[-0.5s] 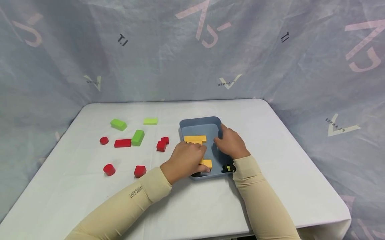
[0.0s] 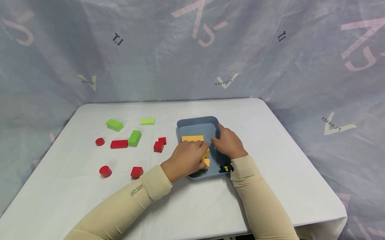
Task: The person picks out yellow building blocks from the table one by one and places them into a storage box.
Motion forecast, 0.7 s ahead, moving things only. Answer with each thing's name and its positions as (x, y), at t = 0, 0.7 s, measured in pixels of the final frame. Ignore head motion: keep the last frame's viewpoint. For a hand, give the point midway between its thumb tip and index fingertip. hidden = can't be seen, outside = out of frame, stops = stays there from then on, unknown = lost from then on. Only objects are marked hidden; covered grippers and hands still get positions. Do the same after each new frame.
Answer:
yellow building block: (206, 153) (215, 160)

